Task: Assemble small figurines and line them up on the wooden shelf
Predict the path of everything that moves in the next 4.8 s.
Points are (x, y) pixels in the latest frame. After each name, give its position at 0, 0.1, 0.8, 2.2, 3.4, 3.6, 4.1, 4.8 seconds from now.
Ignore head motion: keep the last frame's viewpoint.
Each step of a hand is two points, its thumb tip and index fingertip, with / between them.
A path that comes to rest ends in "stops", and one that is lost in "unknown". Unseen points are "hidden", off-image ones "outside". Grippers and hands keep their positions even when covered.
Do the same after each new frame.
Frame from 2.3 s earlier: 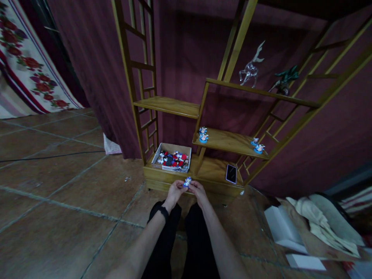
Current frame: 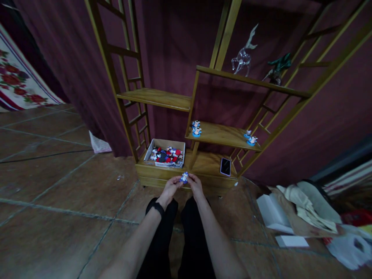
white and purple duck figurine with base: (184, 178) (184, 178) (185, 180) (184, 177) (195, 170) (214, 143) (210, 127) (208, 126)
right hand: (187, 178)/(186, 175) (187, 178)/(187, 174) (186, 179)/(186, 175) (187, 180)/(186, 175) (197, 171)/(197, 167) (215, 144)/(215, 141) (209, 127)/(210, 126) (205, 131)/(207, 125)

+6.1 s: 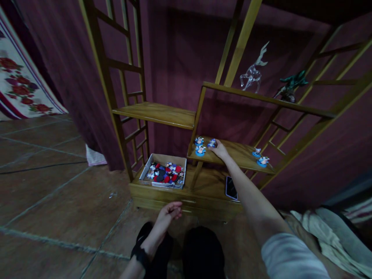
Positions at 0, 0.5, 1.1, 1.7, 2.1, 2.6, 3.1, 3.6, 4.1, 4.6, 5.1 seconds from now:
white and purple duck figurine: hidden hidden hidden hidden (162, 171) (154, 166) (146, 171) (144, 170) (146, 170) (156, 171) (172, 172)
left hand: (182, 209)/(182, 205) (152, 179)/(148, 176) (136, 173)/(131, 170) (137, 172)/(133, 169) (142, 170)/(140, 167) (151, 164)/(154, 165) (144, 169)/(142, 166) (143, 169)/(141, 166) (144, 169)/(143, 166) (158, 168)/(156, 164) (178, 173)/(176, 169)
right hand: (210, 148)/(213, 140) (189, 182)/(186, 178) (164, 169)/(160, 169) (164, 172)/(160, 169) (164, 174)/(161, 171) (155, 167)/(152, 163) (167, 172)/(162, 173) (166, 172)/(165, 168) (171, 170)/(168, 169) (171, 171)/(173, 169) (179, 173)/(180, 173)

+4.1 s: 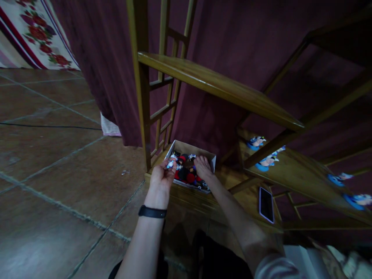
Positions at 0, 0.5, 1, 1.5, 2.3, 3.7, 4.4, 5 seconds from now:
white and purple duck figurine: (171, 164) (185, 169) (208, 177) (208, 173) (215, 177) stops
round purple figurine base: hidden (204, 174) (215, 180) (216, 180) (210, 184) stops
left hand: (169, 162)/(167, 157) (188, 166)/(186, 159) (217, 182)/(212, 173) (212, 173)/(208, 166) (214, 178)/(212, 172) (210, 177)/(207, 178) stops
right hand: (198, 167)/(193, 163) (206, 175)/(206, 170) (219, 181)/(217, 180) (222, 178)/(217, 179) (214, 180)/(213, 175) (215, 178)/(213, 174) (214, 179)/(212, 175) (213, 180)/(212, 177)

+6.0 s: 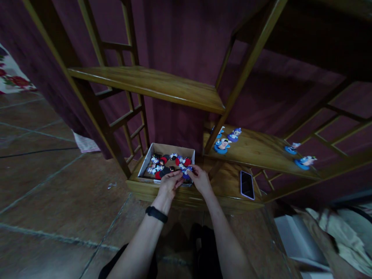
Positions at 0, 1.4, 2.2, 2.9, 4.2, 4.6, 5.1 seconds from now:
white and purple duck figurine: (188, 170) (185, 174) (196, 199) (199, 237) stops
round purple figurine base: (186, 177) (184, 180) (195, 207) (199, 249) (201, 244) stops
left hand: (184, 174)/(181, 172) (182, 176)/(181, 174) (191, 202)/(190, 201) (197, 243)/(194, 244) (199, 235)/(196, 237) (199, 234)/(194, 236) (197, 233)/(194, 237)
right hand: (188, 172)/(187, 167) (189, 174)/(189, 175) (201, 205)/(201, 203) (205, 242)/(204, 239) (206, 239)/(206, 237) (202, 241)/(207, 239) (207, 233)/(206, 233)

